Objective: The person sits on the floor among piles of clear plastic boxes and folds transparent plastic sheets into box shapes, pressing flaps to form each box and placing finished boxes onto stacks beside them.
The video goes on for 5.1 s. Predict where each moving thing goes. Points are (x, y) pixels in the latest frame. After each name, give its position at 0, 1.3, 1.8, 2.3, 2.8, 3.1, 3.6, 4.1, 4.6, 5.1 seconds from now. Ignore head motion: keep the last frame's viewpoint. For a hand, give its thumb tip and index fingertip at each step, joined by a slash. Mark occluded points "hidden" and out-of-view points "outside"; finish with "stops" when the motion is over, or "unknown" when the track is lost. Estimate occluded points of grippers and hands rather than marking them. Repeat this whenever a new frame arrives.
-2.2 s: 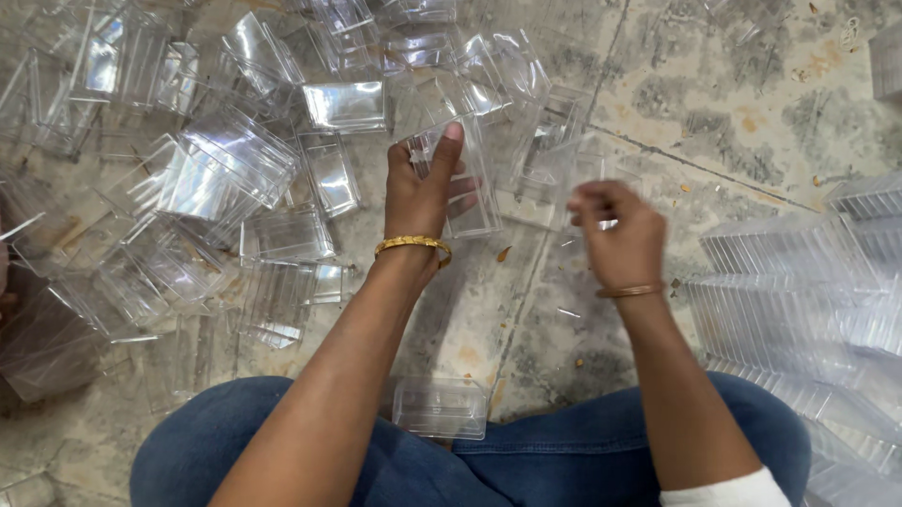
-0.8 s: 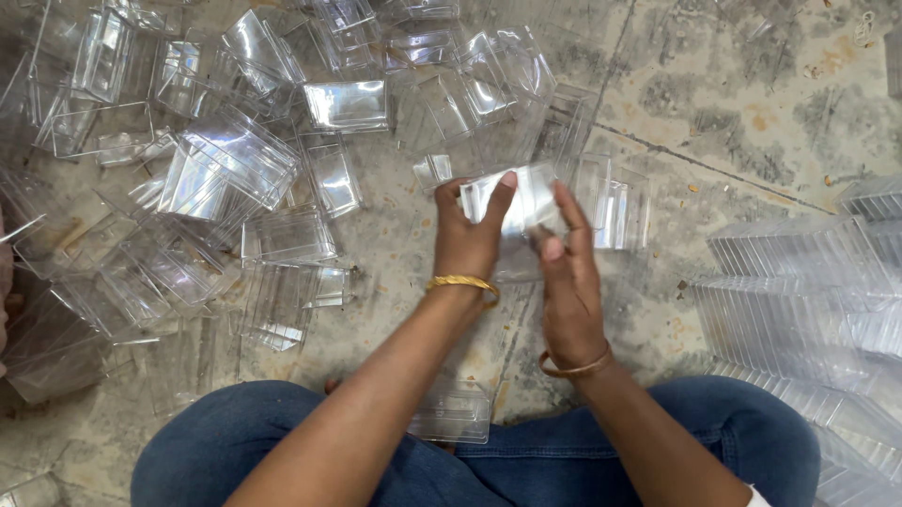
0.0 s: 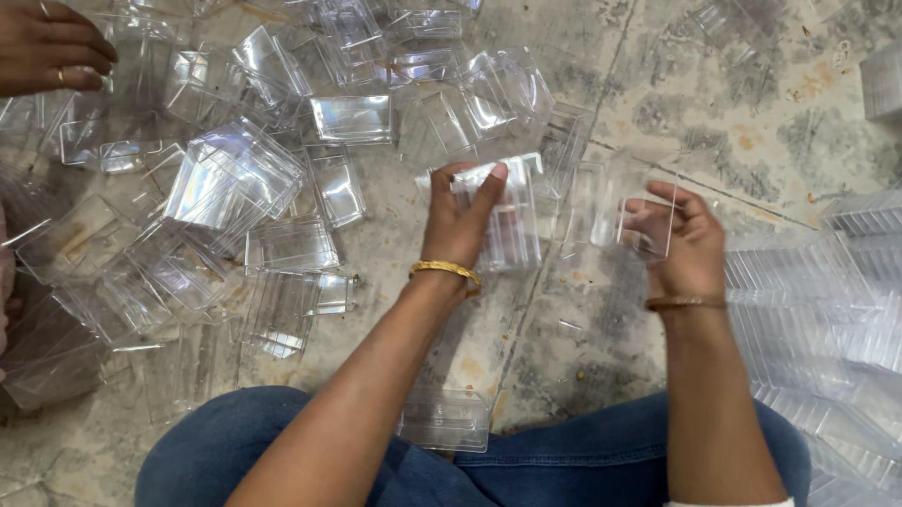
stack of nested clear plastic boxes: (496, 211) (501, 201) (456, 141) (440, 133) (466, 167) (480, 186) (510, 207) stops
clear plastic box: (561, 144) (562, 166) hidden hidden hidden hidden hidden hidden hidden hidden
clear plastic box: hidden hidden hidden hidden (544, 305) (567, 257) (566, 197) hidden hidden hidden
clear plastic box: hidden hidden hidden hidden (614, 201) (614, 201) (614, 201) (616, 204) (603, 172) (637, 182)
left hand: (499, 171)/(476, 166) (480, 160)/(465, 164) (395, 109)/(385, 121) (371, 88)/(377, 99) (431, 124)/(419, 130) (463, 145)/(440, 143) (495, 167)/(464, 163) (492, 163)/(464, 163) (486, 157)/(458, 158) (486, 164)/(463, 168)
right hand: (649, 215)/(655, 191) (576, 218)/(555, 220) (518, 111)/(521, 84) (521, 249)/(518, 201) (562, 275)/(554, 263) (583, 270)/(601, 265) (589, 225)/(576, 225) (627, 206)/(639, 201) (617, 208)/(624, 201) (638, 196)/(619, 197)

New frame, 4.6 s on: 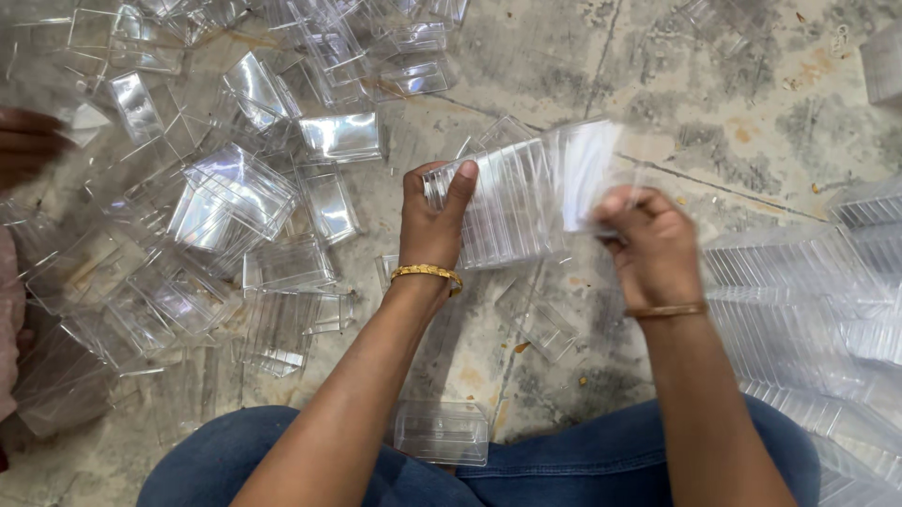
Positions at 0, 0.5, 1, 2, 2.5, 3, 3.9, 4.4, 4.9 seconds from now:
stack of nested clear plastic boxes: (496, 206) (498, 206) (504, 217) (539, 225) (547, 224) (490, 151) (503, 216) (521, 197) (547, 219)
clear plastic box: (592, 172) (625, 180) (556, 208) hidden hidden hidden hidden hidden hidden
left hand: (469, 164)/(447, 166) (471, 172)/(452, 176) (484, 175)/(455, 173) (505, 185)/(469, 181) (506, 171)/(485, 176) (417, 119)/(419, 126) (466, 182)/(443, 177) (466, 190)/(440, 152) (468, 196)/(492, 236)
right hand: (608, 207)/(614, 200) (626, 194)/(608, 196) (593, 222)/(569, 183) (655, 195)/(625, 174) (660, 195)/(599, 172) (527, 248)/(532, 241) (587, 233)/(555, 247) (624, 228)/(605, 206) (617, 222)/(631, 186)

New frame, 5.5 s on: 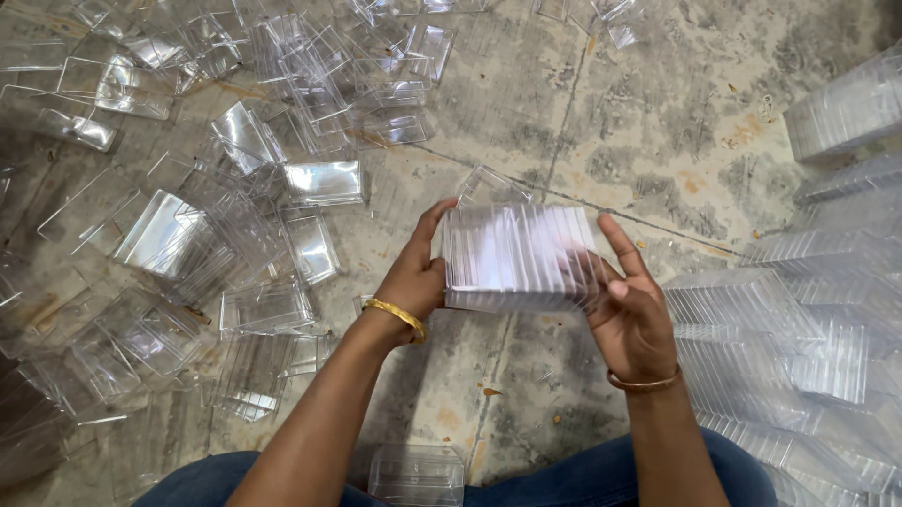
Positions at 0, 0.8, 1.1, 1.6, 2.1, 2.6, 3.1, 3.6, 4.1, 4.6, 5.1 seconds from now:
stack of nested clear plastic boxes: (517, 256) (507, 279) (535, 298) (628, 218) hidden hidden hidden hidden hidden hidden hidden
left hand: (438, 263)/(451, 205) (472, 266)/(471, 254) (507, 300)/(496, 278) (489, 269)/(485, 253) (501, 286)/(498, 268) (445, 251)/(447, 234) (324, 55)/(301, 45) (446, 239)/(432, 210) (247, 301)/(207, 334) (320, 264)/(319, 249) (387, 309)/(379, 291)
right hand: (610, 285)/(600, 221) (560, 290)/(547, 281) (571, 292)/(560, 258) (673, 223)/(647, 181) (811, 258)/(818, 203) (520, 331)/(515, 300) (516, 336)/(512, 307) (535, 299)/(533, 278) (568, 291)/(562, 281) (557, 318)/(565, 285) (591, 317)/(591, 281)

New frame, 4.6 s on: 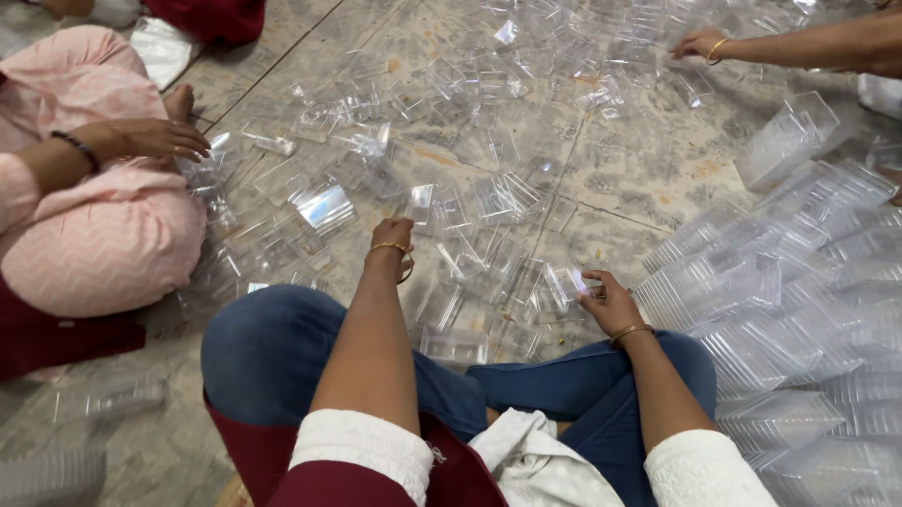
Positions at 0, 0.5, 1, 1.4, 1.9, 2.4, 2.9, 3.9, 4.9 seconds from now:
stack of nested clear plastic boxes: hidden hidden hidden hidden hidden hidden (502, 289) (485, 301) (492, 322)
left hand: (418, 213)/(416, 214) (453, 259)/(447, 254) (517, 250)/(510, 234) (410, 254)/(391, 246) (461, 291)/(462, 281) (470, 260)/(442, 227) (505, 276)/(499, 242) (496, 260)/(483, 256) (505, 272)/(512, 269)
right hand: (576, 291)/(582, 270) (606, 302)/(605, 278) unknown

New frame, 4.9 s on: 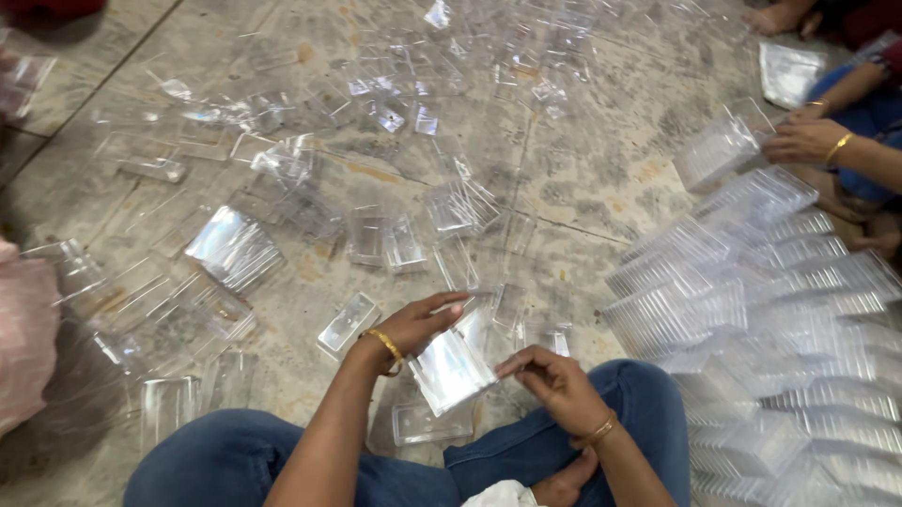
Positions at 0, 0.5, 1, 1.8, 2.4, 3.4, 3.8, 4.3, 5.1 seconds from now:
stack of nested clear plastic boxes: (451, 366) (464, 351) (458, 362) (451, 353) (449, 325) (408, 279) (411, 312) (429, 316) (435, 339)
clear plastic box: hidden (508, 303) (533, 299) hidden hidden hidden hidden hidden hidden
left hand: (462, 310)/(466, 297) (455, 293)/(460, 309) (468, 305)/(465, 296) (455, 299)/(444, 291) (424, 270)/(419, 275) (361, 233)/(366, 237) (375, 262)/(375, 265) (399, 259)/(394, 266) (426, 275)/(416, 284)
right hand: (522, 373)/(512, 365) (545, 355)/(529, 330) (542, 311)/(538, 307) (531, 295)/(527, 291) (453, 242)/(458, 213) (513, 312)/(511, 291) (525, 311)/(535, 285) (532, 312)/(544, 286) (564, 297)/(569, 293)

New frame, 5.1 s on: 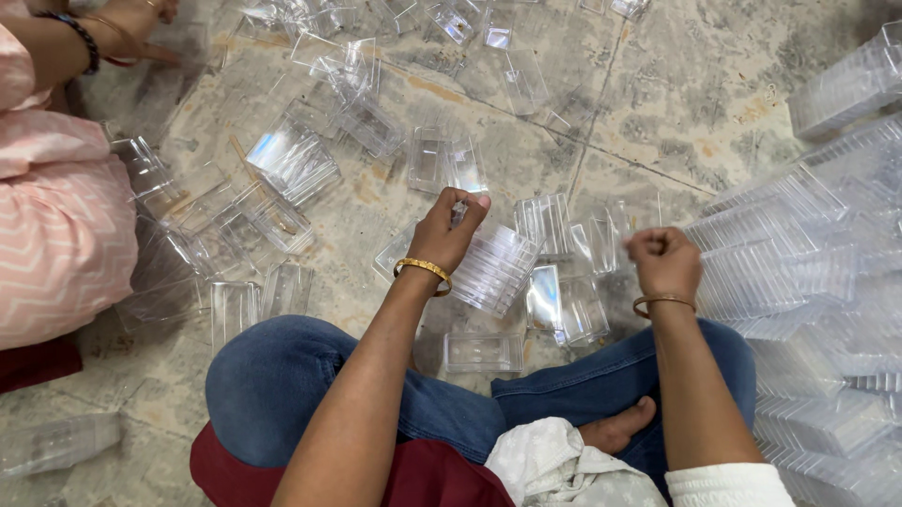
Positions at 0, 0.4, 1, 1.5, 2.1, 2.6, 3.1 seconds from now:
stack of nested clear plastic boxes: (490, 268) (488, 301) (493, 288) stops
clear plastic box: (582, 310) (582, 310) (582, 310) (582, 310) (582, 310) (582, 310) (592, 270)
clear plastic box: (595, 245) (595, 245) (596, 242) (541, 290) hidden hidden hidden
left hand: (488, 199)/(474, 210) (517, 237)/(514, 207) (496, 215)/(494, 219) (507, 222)/(509, 208) (496, 213)/(491, 213) (509, 230)/(506, 216) (513, 228)/(513, 215)
right hand: (630, 239)/(636, 235) (566, 255)/(552, 251) (581, 258)/(586, 243) (579, 272)/(559, 265) (556, 307)/(564, 288) (569, 286)/(560, 268) (607, 270)/(610, 257)

